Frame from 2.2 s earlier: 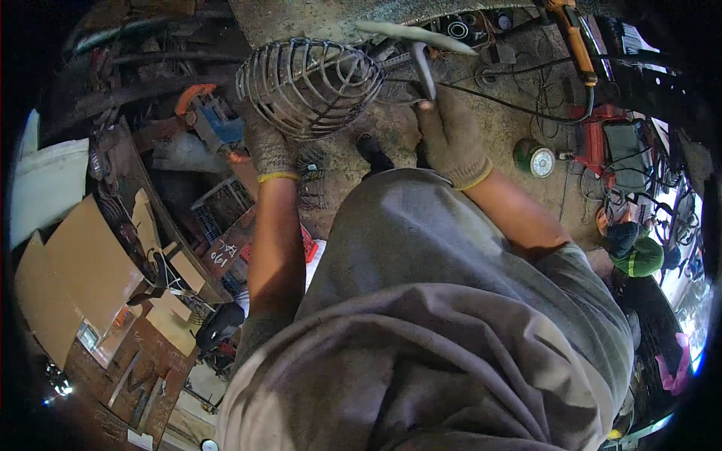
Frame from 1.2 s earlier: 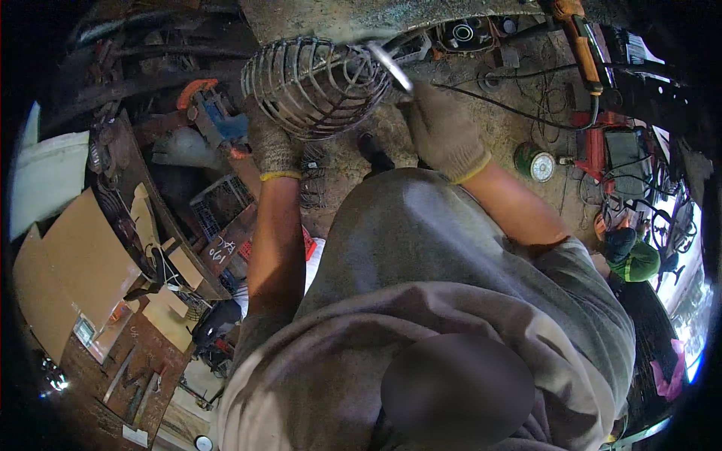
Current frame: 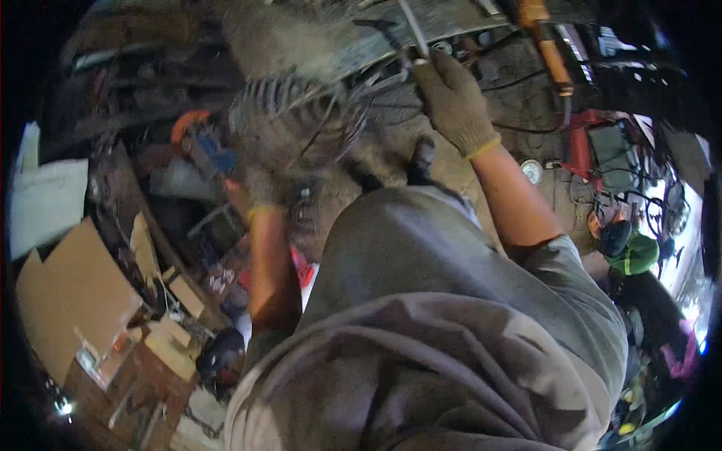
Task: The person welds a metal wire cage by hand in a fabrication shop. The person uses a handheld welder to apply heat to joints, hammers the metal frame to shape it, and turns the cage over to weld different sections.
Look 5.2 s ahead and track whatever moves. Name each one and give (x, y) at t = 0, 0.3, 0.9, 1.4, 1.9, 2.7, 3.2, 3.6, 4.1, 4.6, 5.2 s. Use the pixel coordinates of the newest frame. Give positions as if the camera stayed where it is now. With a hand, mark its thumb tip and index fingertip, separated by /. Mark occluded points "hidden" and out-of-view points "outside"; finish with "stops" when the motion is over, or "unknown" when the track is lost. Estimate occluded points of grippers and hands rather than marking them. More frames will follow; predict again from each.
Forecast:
metal wire cage: (300, 117) (264, 115) (288, 37) (277, 74) (287, 81) stops
T-shaped metal chipping hammer: (413, 25) outside (446, 60) stops
handheld welding electrode holder: hidden hidden hidden hidden (651, 64) (609, 93) (449, 95) (406, 102) (386, 94) (378, 89) (377, 88)
left hand: (240, 140)/(255, 131) (191, 126)/(210, 114) (205, 17)/(232, 25) (221, 30)/(240, 43) (228, 54)/(234, 67) (224, 53)/(243, 57) stops
right hand: (417, 67)/(421, 62) (428, 23)/(435, 23) (627, 57)/(635, 79) (618, 40)/(631, 56) (635, 46)/(641, 69) (572, 113)/(569, 101) (423, 139)/(433, 124) (395, 147)/(415, 118) (379, 139)/(397, 112) (369, 130)/(387, 103) (370, 130)/(386, 105)

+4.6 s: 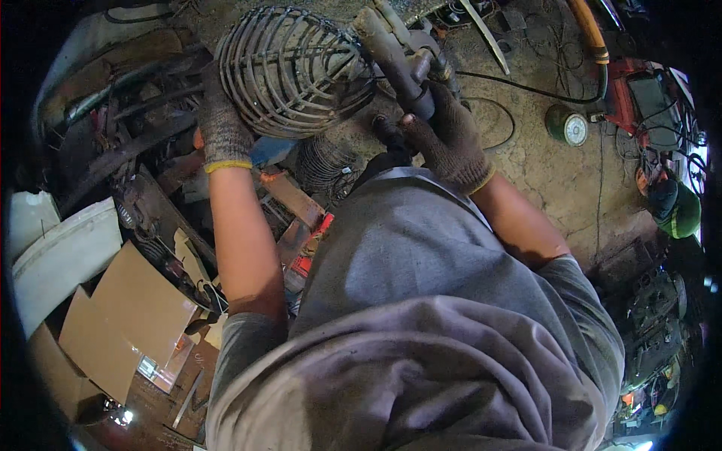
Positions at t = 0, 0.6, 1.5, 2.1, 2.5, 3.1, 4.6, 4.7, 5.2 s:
handheld welding electrode holder: (400, 68) (400, 67) (415, 69) (406, 65) (400, 62) (409, 54) (401, 63) (398, 63) (389, 63)
left hand: (211, 71)/(235, 62) (211, 67)/(236, 62) (212, 91)/(223, 67) (207, 83)/(234, 62) (207, 81)/(234, 65) (208, 74)/(236, 64) (212, 72)/(240, 66) (211, 77)/(238, 70) (210, 78)/(238, 71)
right hand: (401, 121)/(415, 82) (402, 120)/(415, 84) (397, 121)/(410, 91) (408, 118)/(401, 85) (398, 121)/(392, 81) (414, 106)/(416, 75) (406, 117)/(403, 89) (405, 118)/(401, 90) (396, 109)/(395, 75)

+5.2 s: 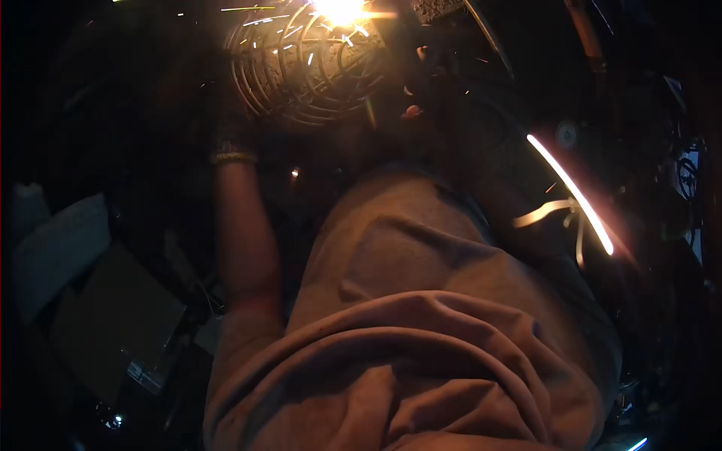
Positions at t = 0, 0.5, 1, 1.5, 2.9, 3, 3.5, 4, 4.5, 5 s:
handheld welding electrode holder: (406, 61) (422, 57) (416, 62) (413, 63) (422, 58) (420, 62) (430, 66) (429, 72) (422, 71) (418, 70)
left hand: (220, 65)/(247, 61) (225, 57)/(251, 55) (226, 58)/(248, 55) (228, 55)/(250, 57) (226, 52)/(247, 57) (226, 56)/(248, 57) (228, 49)/(253, 47) stops
right hand: (409, 106)/(411, 73) (427, 110)/(431, 83) (418, 113)/(425, 90) (405, 117)/(415, 81) (420, 109)/(426, 88) (416, 111)/(426, 91) (425, 117)/(432, 92) (426, 124)/(435, 97) (423, 124)/(434, 97) (414, 119)/(429, 92)

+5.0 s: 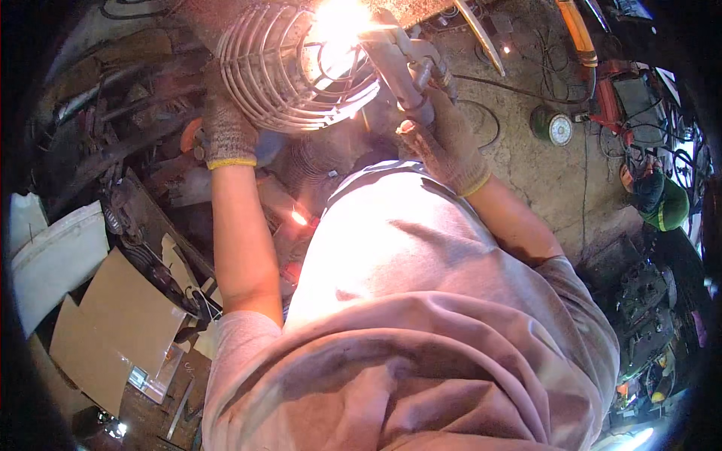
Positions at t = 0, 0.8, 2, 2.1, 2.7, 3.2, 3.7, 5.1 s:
handheld welding electrode holder: (400, 72) (402, 71) (398, 71) (397, 72) (389, 70) (390, 70) (402, 55) (403, 65)
right hand: (398, 122)/(413, 93) (408, 128)/(397, 86) (404, 122)/(410, 83) (402, 122)/(410, 85) (399, 117)/(403, 85) (393, 123)/(390, 93) (401, 111)/(414, 56) (412, 113)/(408, 93)

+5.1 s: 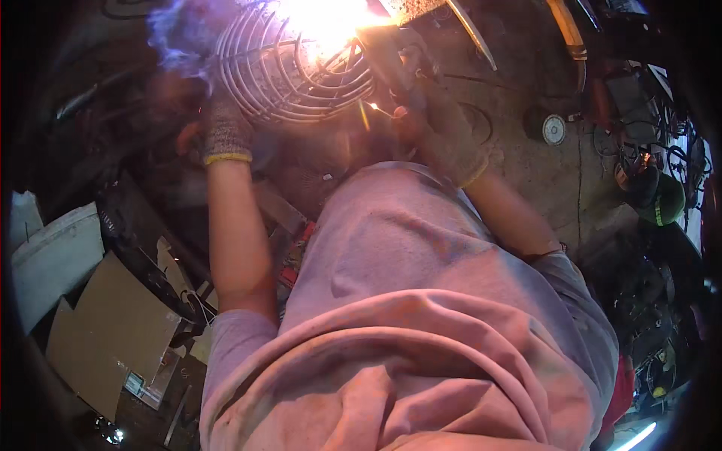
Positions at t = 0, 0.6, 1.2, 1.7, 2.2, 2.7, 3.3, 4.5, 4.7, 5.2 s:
metal wire cage: (294, 61) (295, 66) (265, 59) (253, 62) (257, 67) (260, 77) (262, 69) outside outside outside
handheld welding electrode holder: (393, 63) (455, 53) (477, 54) (482, 55) (486, 58) (484, 57) (486, 73) (577, 60) (572, 60) (602, 87)
left hand: (212, 68)/(238, 57) (211, 63)/(239, 53) (167, 72)/(196, 52) (141, 84)/(167, 59) (171, 97)/(164, 78) (165, 109)/(159, 86) (144, 80)/(178, 60) (144, 49)/(163, 30) (148, 42)/(169, 17) (180, 31)/(205, 11)
right hand: (401, 109)/(397, 90) (438, 107)/(443, 81) (458, 113)/(461, 93) (464, 109)/(470, 86) (470, 109)/(473, 89) (467, 111)/(476, 89) (479, 130)/(490, 98) (553, 117)/(564, 88) (549, 111)/(560, 90) (562, 114)/(584, 104)

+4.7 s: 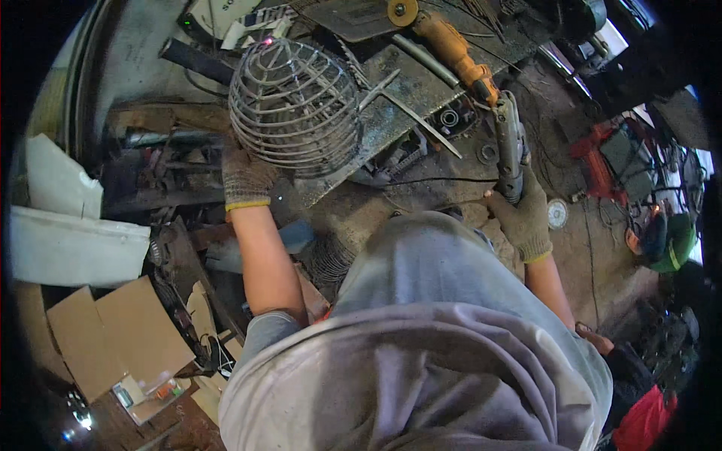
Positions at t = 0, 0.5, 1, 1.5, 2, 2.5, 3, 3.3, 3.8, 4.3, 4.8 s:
metal wire cage: (296, 105) (308, 109) stops
handheld welding electrode holder: (509, 144) (534, 157) (544, 156) (572, 194) (560, 174) (577, 167) (584, 153) (573, 152) (580, 156) (581, 157) (588, 159)
left hand: (236, 129)/(249, 115) (254, 126)/(271, 114) (258, 125)/(277, 117) (254, 154)/(269, 145) (265, 184)/(269, 179) (346, 196)/(345, 183) (521, 30)/(513, 15) outside outside outside unknown
right hand: (493, 191)/(504, 172) (502, 190)/(523, 177) (523, 173)/(532, 159) (562, 197)/(555, 188) (547, 189)/(564, 180) (557, 179)/(583, 173) (564, 160)/(585, 155) (557, 165)/(575, 156) (573, 172)/(585, 168) (573, 171)/(586, 171) (578, 173)/(591, 167)

